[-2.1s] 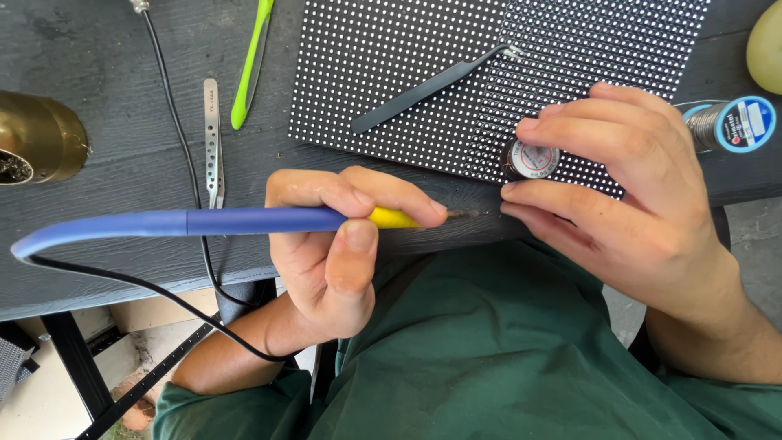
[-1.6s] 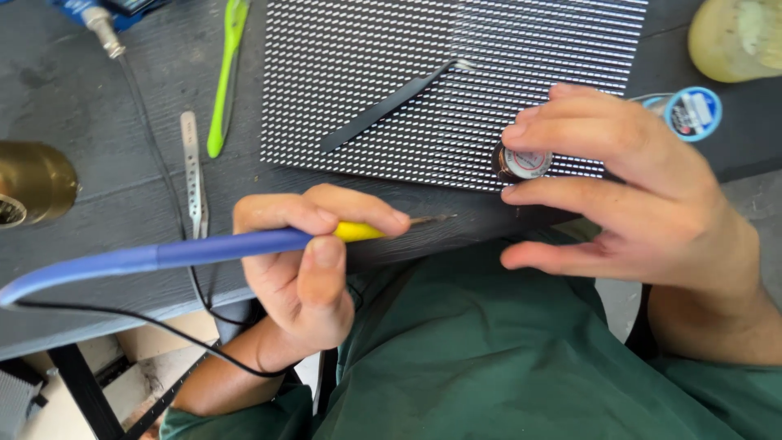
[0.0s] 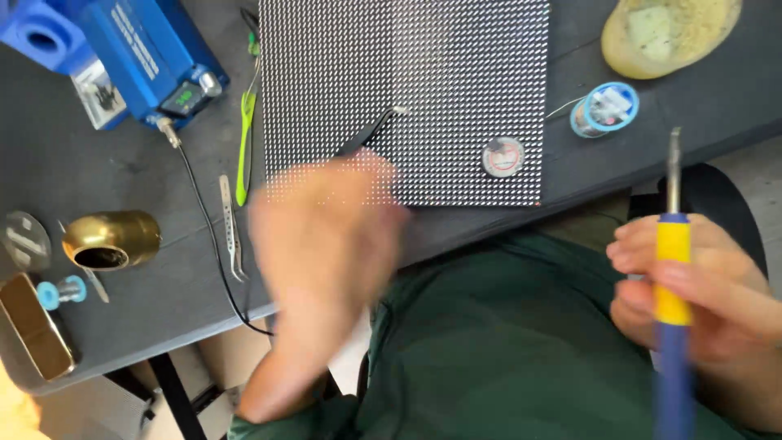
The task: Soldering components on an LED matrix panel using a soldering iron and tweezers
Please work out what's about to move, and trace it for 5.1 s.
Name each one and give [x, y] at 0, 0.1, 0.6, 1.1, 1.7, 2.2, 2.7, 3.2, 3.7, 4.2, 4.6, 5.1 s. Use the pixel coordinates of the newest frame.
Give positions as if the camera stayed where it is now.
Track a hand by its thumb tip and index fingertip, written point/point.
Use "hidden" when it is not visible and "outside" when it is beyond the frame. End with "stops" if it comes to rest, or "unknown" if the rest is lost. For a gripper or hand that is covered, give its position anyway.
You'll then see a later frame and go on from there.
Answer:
blue and yellow soldering iron: [672, 312] [724, 310] [726, 257] [734, 254] [726, 256] [721, 259] [722, 265] [724, 264] [719, 267] [712, 267] stops
black curved tweezers: [364, 134] [364, 134] [347, 139] [416, 187] [438, 168] [436, 172] [455, 219] [469, 233] [472, 236] stops
left hand: [414, 338]/[381, 209] [369, 159]/[349, 127] [387, 156]/[374, 134] [478, 114]/[475, 124] [525, 133]/[507, 119] [522, 136]/[509, 125] [541, 171]/[531, 163] [561, 185]/[551, 182] [568, 186]/[554, 184] [568, 184]/[560, 182] stops
right hand: [648, 274]/[622, 244] [676, 273]/[671, 263] [690, 271]/[680, 216] [699, 263]/[684, 221] [679, 249]/[681, 219] [674, 252]/[673, 221] [684, 272]/[664, 230] [687, 278]/[673, 231] [683, 282]/[667, 235] [670, 285]/[667, 231] [665, 281]/[662, 229] [667, 277]/[660, 229]

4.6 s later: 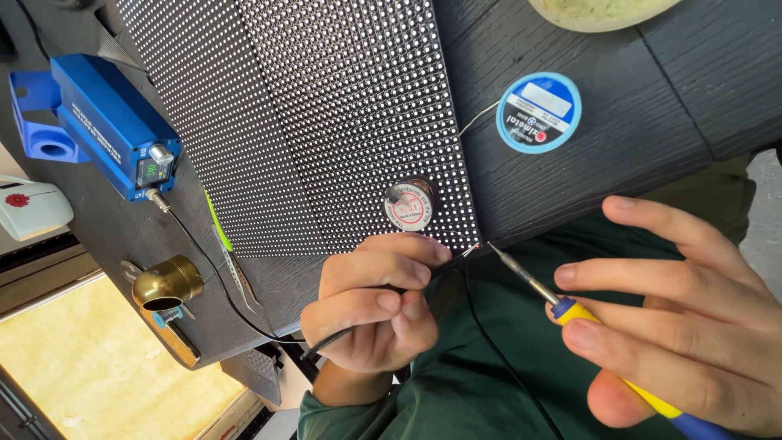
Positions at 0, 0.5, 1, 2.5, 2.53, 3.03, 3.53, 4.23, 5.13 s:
blue and yellow soldering iron: [660, 405] [655, 401] [655, 397] [579, 327] [578, 326] [571, 322] [678, 354] [596, 321] [564, 326]
black curved tweezers: [389, 302] [388, 300] [383, 299] [383, 261] [384, 260] [382, 259] [373, 267] [374, 260] [373, 257]
left hand: [408, 294]/[379, 305] [408, 294]/[381, 305] [404, 292]/[376, 302] [399, 254]/[378, 269] [399, 254]/[379, 268] [400, 253]/[380, 268] [393, 261]/[370, 272] [391, 253]/[372, 267] [391, 251]/[371, 266]
right hand: [591, 407]/[581, 335] [593, 404]/[580, 332] [601, 411]/[579, 331] [593, 383]/[576, 337] [593, 382]/[574, 337] [586, 388]/[577, 332] [665, 389]/[673, 350] [608, 388]/[594, 334] [565, 385]/[562, 327]

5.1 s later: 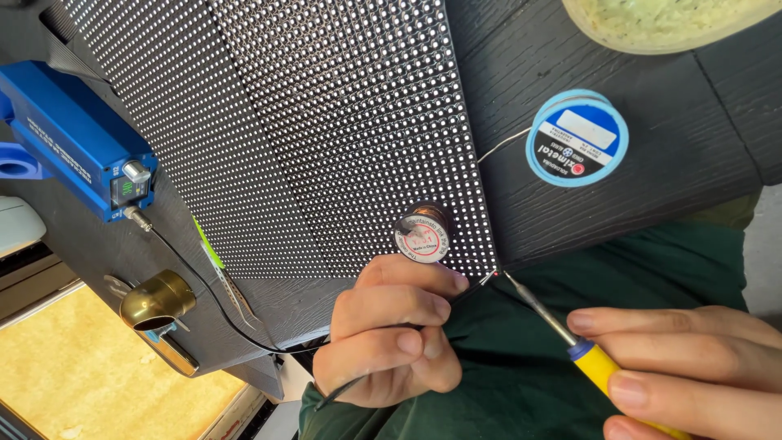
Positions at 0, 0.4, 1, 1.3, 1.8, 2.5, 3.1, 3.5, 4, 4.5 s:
right hand: [606, 436]/[607, 384] [598, 433]/[599, 378] [597, 433]/[597, 377] [597, 432]/[596, 377] outside/[605, 383] [616, 437]/[596, 387] outside/[584, 391] stops

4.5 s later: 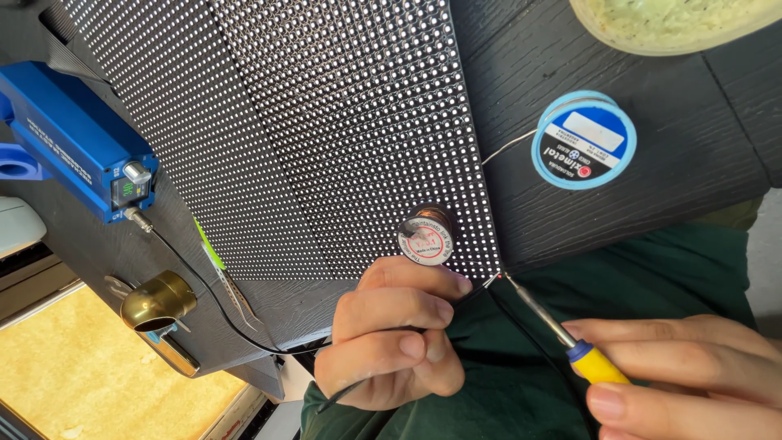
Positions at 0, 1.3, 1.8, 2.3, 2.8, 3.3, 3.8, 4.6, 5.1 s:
blue and yellow soldering iron: [602, 372] [597, 371] [596, 372] [609, 372] [601, 374] [596, 373] [600, 375] [618, 369] [618, 371]
right hand: outside/[588, 393] outside/[585, 393] outside/[584, 392] outside/[596, 394] outside/[585, 393] outside/[584, 393] outside/[587, 395] outside/[603, 392] outside/[602, 391]

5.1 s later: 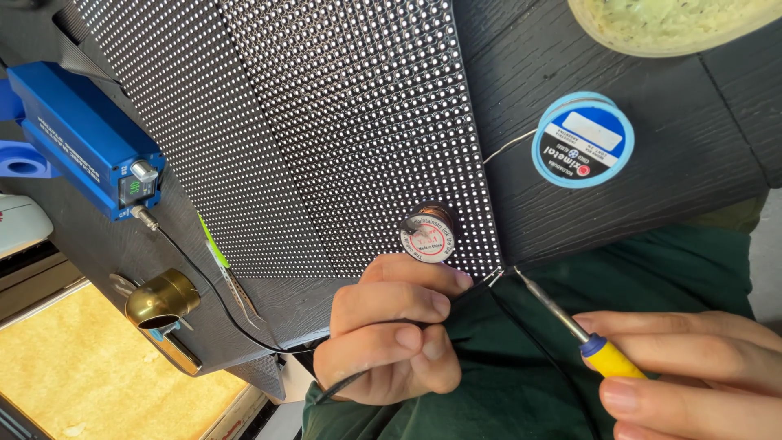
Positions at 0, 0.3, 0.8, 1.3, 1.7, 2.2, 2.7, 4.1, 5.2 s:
blue and yellow soldering iron: [618, 367] [614, 371] [606, 369] [603, 368] [601, 361] [601, 364] [611, 377] outside outside
black curved tweezers: [408, 331] [408, 330] [409, 329] [412, 331] [412, 330] [415, 330] [408, 332] hidden [246, 320]
left hand: [431, 330]/[402, 340] [428, 327]/[402, 339] [424, 332]/[399, 341] [428, 330]/[399, 343] [428, 329]/[400, 345] [429, 336]/[404, 348] [416, 349]/[388, 356] [62, 436]/[69, 423] [82, 402]/[88, 395]
right hand: outside/[602, 386] outside/[597, 393] outside/[583, 389] [603, 434]/[581, 388] [609, 434]/[584, 382] outside/[585, 385] outside/[592, 401] outside outside

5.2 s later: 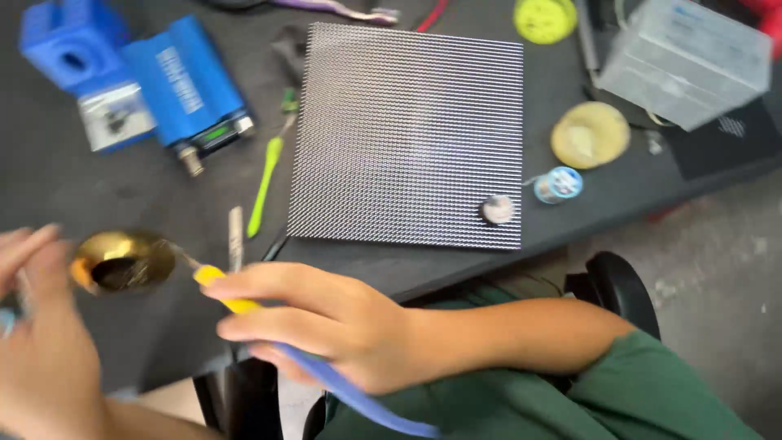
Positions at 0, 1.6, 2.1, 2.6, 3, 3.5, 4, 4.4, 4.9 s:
blue and yellow soldering iron: [263, 330] [486, 256] [510, 247] [515, 269] [525, 268] [535, 270] [534, 264] [533, 260] [529, 268]
blue solder wire spool: [558, 186] [558, 186] [558, 186] [558, 186] [558, 189] [562, 231] [563, 242] stops
left hand: [64, 257]/[80, 251] [489, 313]/[479, 297] [509, 306]/[504, 285] [514, 309]/[525, 278] [531, 272]/[539, 278] [542, 266]/[547, 276] [546, 294]/[547, 273] [545, 289]/[546, 270] [544, 296]/[541, 276]

